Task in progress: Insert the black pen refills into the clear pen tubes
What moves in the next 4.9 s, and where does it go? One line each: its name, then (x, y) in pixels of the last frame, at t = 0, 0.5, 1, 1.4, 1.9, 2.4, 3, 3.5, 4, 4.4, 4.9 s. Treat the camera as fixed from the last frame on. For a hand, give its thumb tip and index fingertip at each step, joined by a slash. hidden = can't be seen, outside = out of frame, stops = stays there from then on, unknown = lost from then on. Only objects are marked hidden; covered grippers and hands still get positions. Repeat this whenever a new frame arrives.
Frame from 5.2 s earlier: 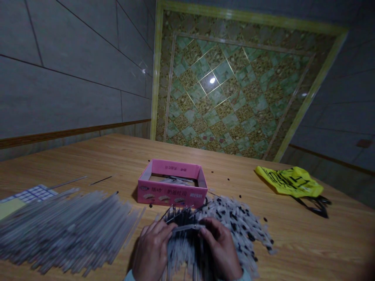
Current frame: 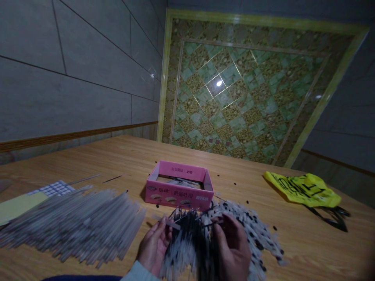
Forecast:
clear pen tube: (167, 221) (170, 222) (173, 224) (166, 221) (167, 220) (168, 221) (168, 221) (171, 224) (172, 225) (173, 226) (174, 229)
black pen refill: (213, 223) (200, 223) hidden hidden hidden hidden hidden hidden hidden hidden hidden
left hand: (167, 223)/(167, 219) (166, 224)/(166, 220) (172, 225)/(170, 223) (166, 223)/(165, 219) (167, 224)/(166, 220) (167, 224)/(166, 220) (168, 224)/(167, 220) (174, 223)/(174, 223) (175, 224)/(174, 224) (177, 224)/(174, 225) (178, 227)/(174, 227)
right hand: (218, 227)/(220, 217) (218, 225)/(220, 220) (201, 231)/(195, 224) (223, 233)/(219, 231) (216, 229)/(213, 231) (216, 231)/(209, 230) (212, 230)/(210, 228) (194, 235)/(194, 228) (193, 236)/(194, 230) (192, 236)/(193, 231) (195, 234)/(193, 245)

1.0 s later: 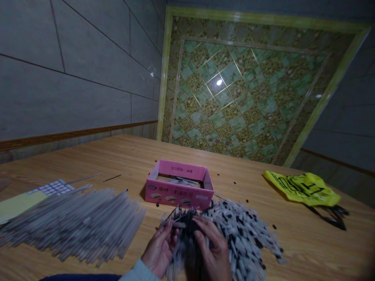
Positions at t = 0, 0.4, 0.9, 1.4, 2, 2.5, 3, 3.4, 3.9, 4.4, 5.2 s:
clear pen tube: (173, 223) (166, 220) (167, 219) (168, 220) (168, 220) (172, 223) (172, 224) stops
right hand: (201, 230)/(195, 222) (223, 232)/(219, 230) (216, 228)/(213, 230) (216, 230)/(209, 228) (212, 228)/(210, 227) (194, 234)/(194, 227) (193, 234)/(194, 229) (192, 234)/(193, 230) (195, 233)/(193, 244) (196, 232)/(196, 246) (193, 235)/(193, 248)

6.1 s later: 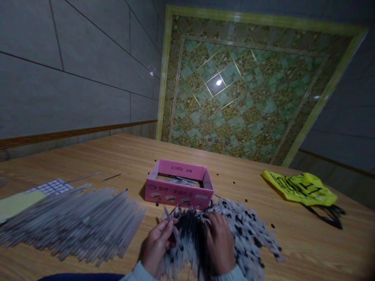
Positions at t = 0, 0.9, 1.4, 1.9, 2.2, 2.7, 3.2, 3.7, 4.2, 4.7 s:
clear pen tube: (172, 223) (175, 227) (181, 226) (186, 231) (187, 232) (188, 235) (187, 238) (188, 238) (188, 235) (187, 234)
translucent pen cap: (206, 221) (209, 223) (204, 224) (205, 223) (200, 226) (199, 231) (197, 234) (198, 233) (197, 232) (196, 230)
left hand: (175, 222)/(177, 222) (176, 222)/(181, 223) (180, 231)/(183, 223) (184, 235)/(190, 229) (185, 237)/(191, 232) (183, 236)/(190, 236) (180, 240)/(189, 245) (182, 238)/(189, 242) (181, 238)/(188, 239) (181, 235)/(188, 235)
right hand: (208, 224)/(202, 220) (212, 223)/(209, 222) (207, 222)/(206, 217) (210, 220)/(207, 217) (206, 222)/(205, 220) (202, 230)/(200, 226) (199, 232)/(197, 230) (200, 230)/(197, 228) stops

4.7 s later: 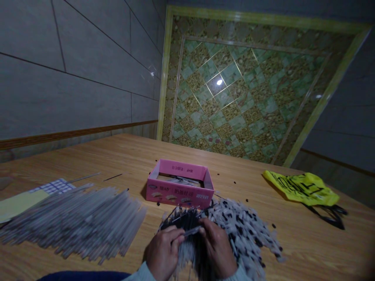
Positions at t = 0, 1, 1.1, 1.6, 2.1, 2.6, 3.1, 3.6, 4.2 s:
clear pen tube: hidden hidden (131, 235) (171, 208) (193, 240) (197, 218) (171, 219) stops
left hand: (182, 235)/(189, 234) (184, 266)/(192, 257) (185, 269)/(193, 255) (181, 261)/(190, 250) (181, 228)/(185, 234) (172, 221)/(173, 219) (176, 222)/(178, 218) (174, 222)/(173, 217) (173, 220)/(173, 216)
right hand: (202, 229)/(197, 227) (136, 239)/(131, 236) (135, 240)/(132, 238) (177, 209)/(175, 203) (207, 222)/(204, 216) (211, 228)/(210, 221) (196, 242)/(189, 232) (205, 254)/(207, 240) (204, 250)/(204, 252)

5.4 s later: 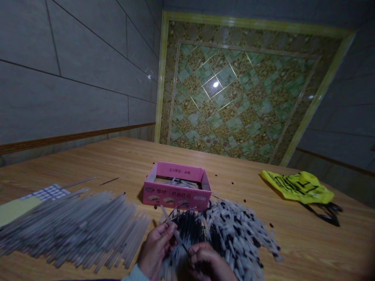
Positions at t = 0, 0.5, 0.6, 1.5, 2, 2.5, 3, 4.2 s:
clear pen tube: (171, 224) (163, 222) (163, 222) (165, 223) (165, 223) (167, 224) (169, 225) (170, 227)
left hand: (176, 226)/(177, 230) (160, 225)/(160, 219) (161, 225)/(161, 220) (164, 227)/(163, 220) (166, 225)/(165, 222) (174, 224)/(174, 224) (176, 225)/(176, 226) (177, 227)/(177, 228)
right hand: (192, 255)/(197, 264) (216, 228)/(214, 226) (221, 232)/(217, 234) (220, 229)/(215, 231) (213, 226)/(207, 223) (192, 238)/(190, 232) (191, 240)/(189, 240) (190, 241)/(191, 240)

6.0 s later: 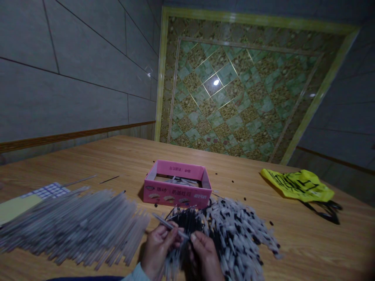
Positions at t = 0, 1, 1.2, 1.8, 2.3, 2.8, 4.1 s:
clear pen tube: (171, 226) (171, 226) (172, 227) (171, 226) (169, 224) (171, 225) (187, 225)
right hand: (192, 233)/(193, 250) (190, 240)/(189, 247) (192, 233)/(191, 252) (189, 239)/(190, 248) (191, 232)/(188, 247) (189, 244)/(188, 248) (213, 220)/(213, 211)

